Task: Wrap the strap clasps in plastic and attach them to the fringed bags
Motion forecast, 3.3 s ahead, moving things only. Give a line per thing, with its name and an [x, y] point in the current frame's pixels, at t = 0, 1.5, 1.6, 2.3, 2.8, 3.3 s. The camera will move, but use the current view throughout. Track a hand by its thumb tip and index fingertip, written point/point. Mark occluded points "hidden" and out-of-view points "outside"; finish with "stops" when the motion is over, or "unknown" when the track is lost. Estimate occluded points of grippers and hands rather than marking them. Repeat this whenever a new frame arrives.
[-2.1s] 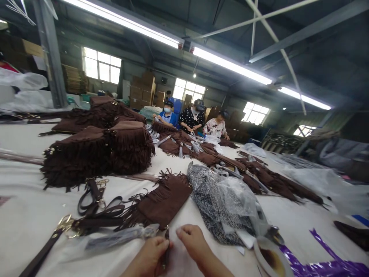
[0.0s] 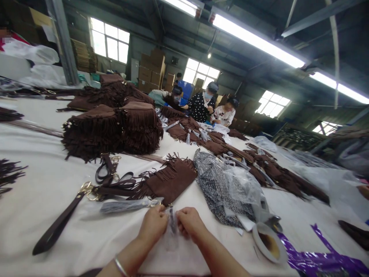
brown fringed bag with tassel: [170, 182] [170, 187] [169, 190] [167, 192] stops
small clear plastic sleeve: [172, 229] [160, 235] [158, 243] [156, 232] [155, 230] hidden
right hand: [177, 215]/[178, 222] [166, 230]/[161, 236] [164, 233]/[160, 240] [163, 230]/[162, 233] [164, 230]/[161, 233] [161, 231]/[151, 229]

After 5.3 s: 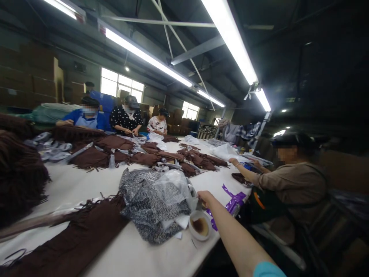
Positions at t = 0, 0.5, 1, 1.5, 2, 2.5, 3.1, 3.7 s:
brown fringed bag with tassel: hidden hidden [45, 273] outside outside outside outside outside
right hand: [197, 189]/[198, 190] [202, 198]/[203, 201] [187, 208]/[191, 214] outside outside outside outside outside

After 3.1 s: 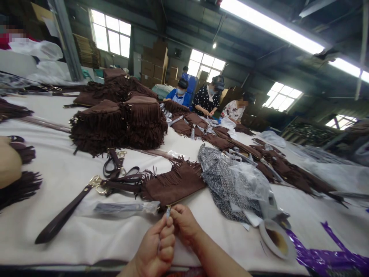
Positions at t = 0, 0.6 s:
left hand: [167, 215]/[166, 223] [170, 217]/[170, 230]
right hand: [169, 210]/[170, 216] [169, 213]/[171, 225]

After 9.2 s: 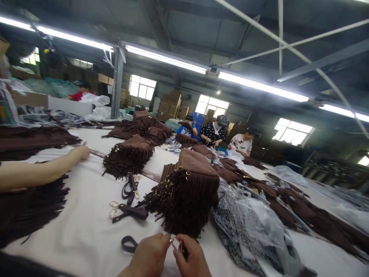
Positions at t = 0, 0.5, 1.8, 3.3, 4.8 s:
dark wrist strap with gold clasp: [182, 251] [171, 245] [183, 253] [181, 229] [192, 172]
dark wrist strap with gold clasp: [134, 245] [111, 246] [125, 254] [106, 261] hidden
left hand: [165, 246]/[168, 248] [151, 240]/[155, 246] [165, 230]/[164, 244] [151, 240]/[158, 234] [186, 171]/[187, 174]
right hand: [176, 249]/[175, 241] [163, 242]/[159, 239] [173, 238]/[169, 237] [179, 229]/[174, 225] [194, 171]/[191, 173]

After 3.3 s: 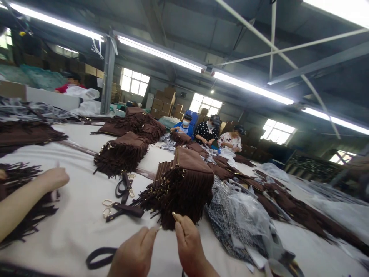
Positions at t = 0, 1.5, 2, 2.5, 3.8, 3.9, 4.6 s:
dark wrist strap with gold clasp: [179, 223] [190, 169] [189, 177] [190, 181] [190, 189] stops
dark wrist strap with gold clasp: [107, 257] hidden [107, 218] [107, 218] [107, 218] [107, 218] [102, 226]
left hand: [150, 235]/[157, 229] [183, 168]/[184, 171] [181, 170]/[182, 174] [189, 202]/[191, 206] [181, 172]/[176, 177] [180, 172]/[175, 179] [121, 230]/[126, 229]
right hand: [177, 223]/[172, 220] [191, 168]/[189, 170] [191, 177]/[188, 173] [191, 181]/[191, 175] [213, 168]/[211, 170] [212, 168]/[211, 171] [173, 230]/[167, 227]

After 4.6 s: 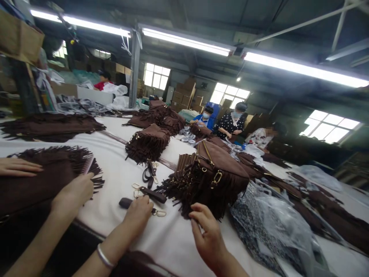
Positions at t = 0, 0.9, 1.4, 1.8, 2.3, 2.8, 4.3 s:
dark wrist strap with gold clasp: [134, 205] [187, 216] [197, 209] [212, 169] [208, 166] [221, 174] [215, 187]
brown fringed bag with gold zipper: [224, 162] [224, 162] [224, 162] [224, 162] [224, 162] [230, 159] [233, 167]
brown fringed bag with gold zipper: [203, 157] [203, 157] [203, 157] [204, 153] [202, 151] [207, 155] [212, 158]
left hand: [148, 211]/[152, 211] [187, 203]/[183, 216] [194, 195]/[188, 208] [201, 170]/[205, 169] [200, 168]/[203, 172] [191, 167]/[193, 168] [184, 177]/[185, 180]
right hand: [196, 222]/[190, 218] [191, 213]/[185, 209] [197, 208]/[191, 203] [214, 172]/[209, 171] [209, 168]/[205, 169] [224, 176]/[223, 167] [221, 185]/[218, 179]

